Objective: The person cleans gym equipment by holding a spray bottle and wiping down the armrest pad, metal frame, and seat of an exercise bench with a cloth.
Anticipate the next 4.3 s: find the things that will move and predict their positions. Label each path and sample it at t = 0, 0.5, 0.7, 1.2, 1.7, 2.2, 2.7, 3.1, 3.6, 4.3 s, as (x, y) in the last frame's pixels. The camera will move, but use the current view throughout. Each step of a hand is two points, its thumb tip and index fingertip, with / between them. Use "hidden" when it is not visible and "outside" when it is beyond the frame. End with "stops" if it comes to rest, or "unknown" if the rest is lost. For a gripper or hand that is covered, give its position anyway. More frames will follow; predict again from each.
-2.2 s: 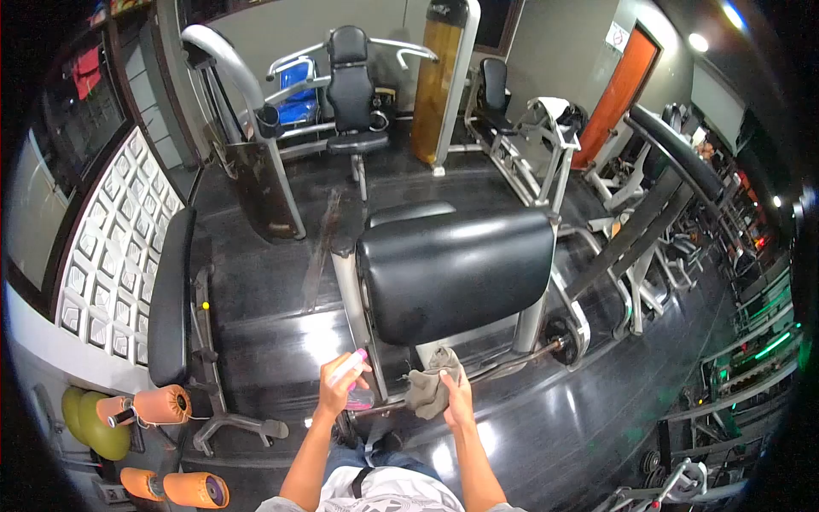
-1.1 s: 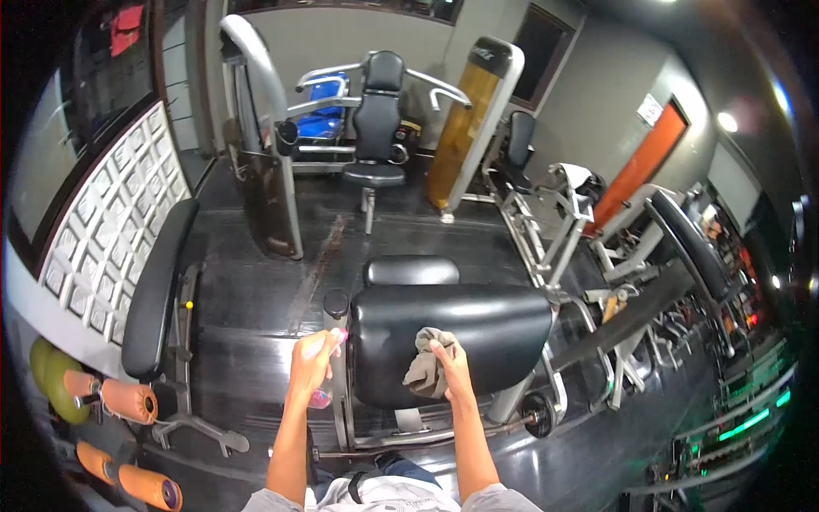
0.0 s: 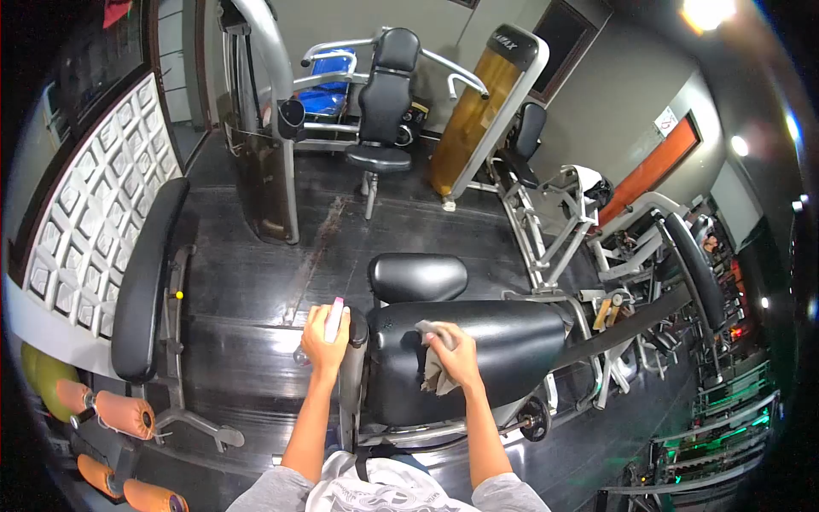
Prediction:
clear spray bottle with pink nozzle: (328, 333) (330, 335) (331, 336) (329, 336) (330, 336) (329, 336) (331, 337) (334, 336) (350, 360) (403, 376)
gray-brown cleaning cloth: (436, 356) (403, 344) (409, 337) (381, 316) (417, 320) (401, 313) (396, 315) (439, 322) (449, 333) (472, 340)
left hand: (347, 308)/(336, 311) (358, 317)/(346, 311) (356, 322)/(343, 312) (356, 326)/(343, 316) (358, 326)/(345, 318) (358, 325)/(348, 320) (356, 325)/(348, 319) (354, 318)/(351, 313) (369, 333)/(365, 333) (418, 332)/(421, 329)
right hand: (430, 332)/(431, 321) (397, 332)/(380, 317) (390, 311)/(383, 303) (377, 322)/(371, 312) (405, 307)/(403, 298) (394, 315)/(393, 305) (392, 318)/(394, 306) (431, 323)/(438, 312) (443, 333)/(447, 321) (450, 316)/(451, 308)

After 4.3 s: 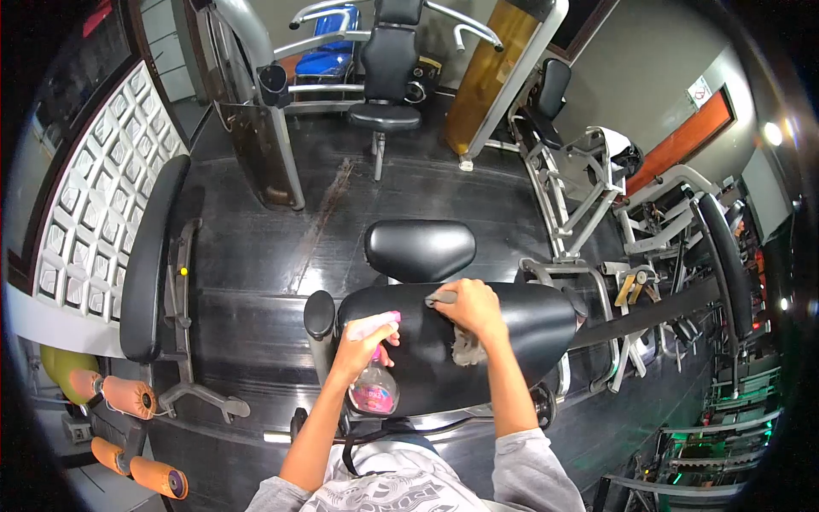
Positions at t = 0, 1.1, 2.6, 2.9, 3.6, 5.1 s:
clear spray bottle with pink nozzle: (374, 372) (377, 372) (374, 373) (373, 373) (386, 378) (423, 364)
gray-brown cleaning cloth: (461, 332) (460, 306) (474, 309) (428, 315) (491, 331) (492, 327)
left hand: (392, 324)/(399, 318) (388, 326)/(391, 327) (388, 324)/(392, 324) (383, 323)/(389, 320) (416, 328)/(415, 331) (447, 328)/(449, 323)
right hand: (436, 303)/(439, 292) (436, 281)/(428, 274) (468, 302)/(469, 292) (426, 317)/(428, 303) (482, 329)/(499, 307) (486, 321)/(487, 303)

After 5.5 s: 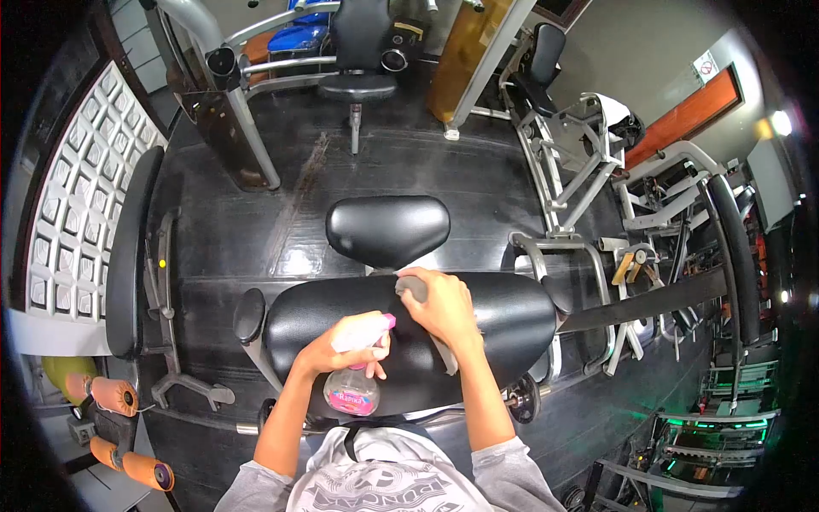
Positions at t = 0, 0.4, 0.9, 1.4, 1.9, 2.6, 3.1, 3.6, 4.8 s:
clear spray bottle with pink nozzle: (354, 374) (355, 373) (355, 370) (358, 367) (361, 369) (359, 371) (357, 372) (403, 383) (409, 378)
gray-brown cleaning cloth: (416, 296) (455, 326) (420, 311) (417, 286) (433, 280) (421, 312) (495, 363) (500, 448) (510, 318)
left hand: (382, 354)/(389, 336) (385, 362)/(382, 345) (378, 344)/(376, 335) (380, 337)/(378, 333) (382, 331)/(380, 328) (379, 327)/(385, 317) (380, 321)/(394, 303) (455, 342)/(448, 343) (419, 323)/(427, 310)
right hand: (409, 290)/(410, 273) (438, 295)/(436, 281) (387, 278)/(388, 268) (390, 272)/(392, 263) (430, 285)/(434, 272) (419, 316)/(422, 299) (506, 339)/(509, 326) (515, 428)/(526, 412) (507, 315)/(500, 299)

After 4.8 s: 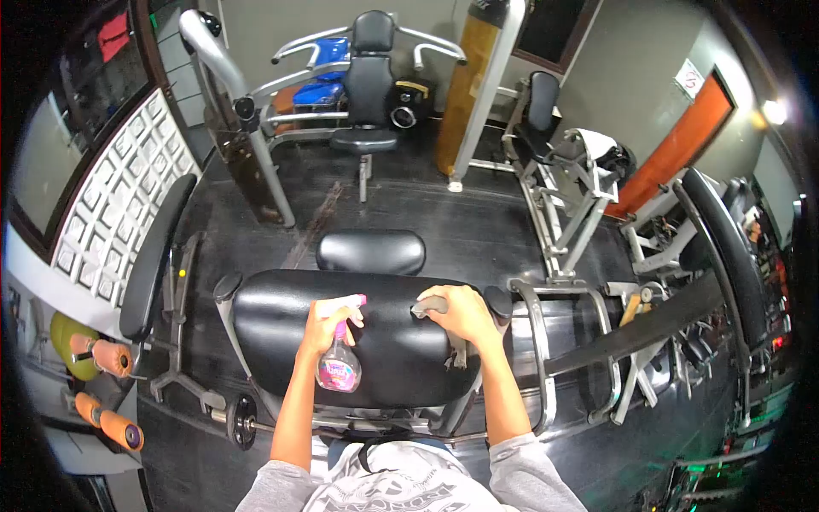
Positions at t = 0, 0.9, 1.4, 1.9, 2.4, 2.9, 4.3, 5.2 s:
clear spray bottle with pink nozzle: (338, 355) (367, 341) (368, 342) (369, 340) (368, 336) (369, 337) (405, 354) (407, 346)
gray-brown cleaning cloth: (435, 311) (439, 314) (452, 309) (444, 301) (436, 296) (415, 282) (501, 327) (492, 314)
left hand: (349, 304)/(361, 298) (381, 285)/(393, 285) (376, 286)/(388, 286) (377, 289)/(391, 290) (378, 288)/(391, 292) (377, 289)/(391, 290) (440, 299)/(442, 307) (430, 300)/(433, 312)
right hand: (431, 307)/(425, 292) (419, 287)/(416, 276) (435, 287)/(429, 279) (429, 281)/(423, 274) (414, 279)/(411, 272) (415, 285)/(418, 276) (492, 323)/(496, 314) (477, 295)/(479, 288)

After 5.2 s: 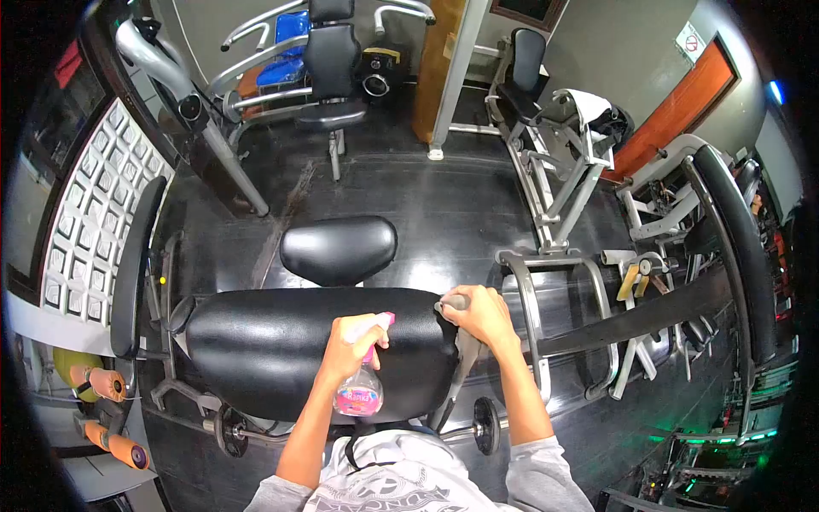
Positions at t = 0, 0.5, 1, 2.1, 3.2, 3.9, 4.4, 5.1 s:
clear spray bottle with pink nozzle: (360, 376) (359, 377) (361, 376) (366, 404) (301, 390) (300, 389) (283, 398) (225, 395)
gray-brown cleaning cloth: (462, 326) (432, 292) (425, 279) (473, 412) (427, 342) (392, 350) (411, 377) (350, 368)
left hand: (383, 322)/(388, 334) (384, 322)/(385, 338) (383, 322)/(389, 327) (407, 363)/(399, 375) (334, 351)/(339, 357) (331, 349)/(341, 355) (308, 359)/(315, 368) (233, 358)/(245, 360)
right hand: (443, 305)/(448, 295) (423, 296)/(426, 286) (422, 285)/(428, 275) (467, 397)/(476, 388) (421, 334)/(436, 328) (387, 342)/(398, 334) (409, 357)/(420, 348) (346, 363)/(351, 353)

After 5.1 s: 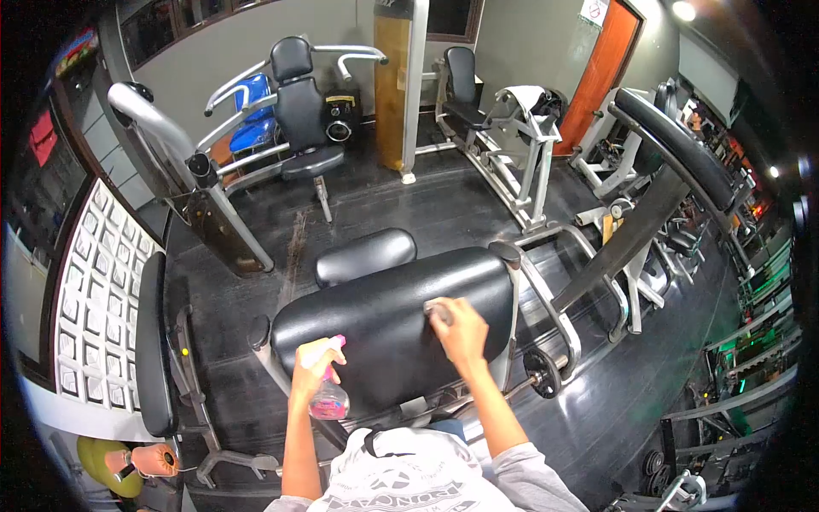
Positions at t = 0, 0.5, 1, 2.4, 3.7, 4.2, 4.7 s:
clear spray bottle with pink nozzle: (329, 387) (313, 383) (307, 385) (273, 386) (288, 393) (282, 439) (289, 459)
gray-brown cleaning cloth: (439, 314) (383, 331) (377, 332) (307, 352) (288, 354) (347, 404) (376, 453)
left hand: (333, 344)/(342, 345) (322, 342)/(329, 349) (321, 349)/(332, 351) (261, 354)/(279, 351) (259, 360)/(275, 352) (254, 404)/(269, 398) (275, 425)/(285, 411)
right hand: (435, 311)/(437, 300) (378, 329)/(380, 318) (370, 326)/(374, 314) (301, 350)/(300, 338) (283, 356)/(283, 343) (337, 393)/(335, 381) (376, 429)/(381, 422)

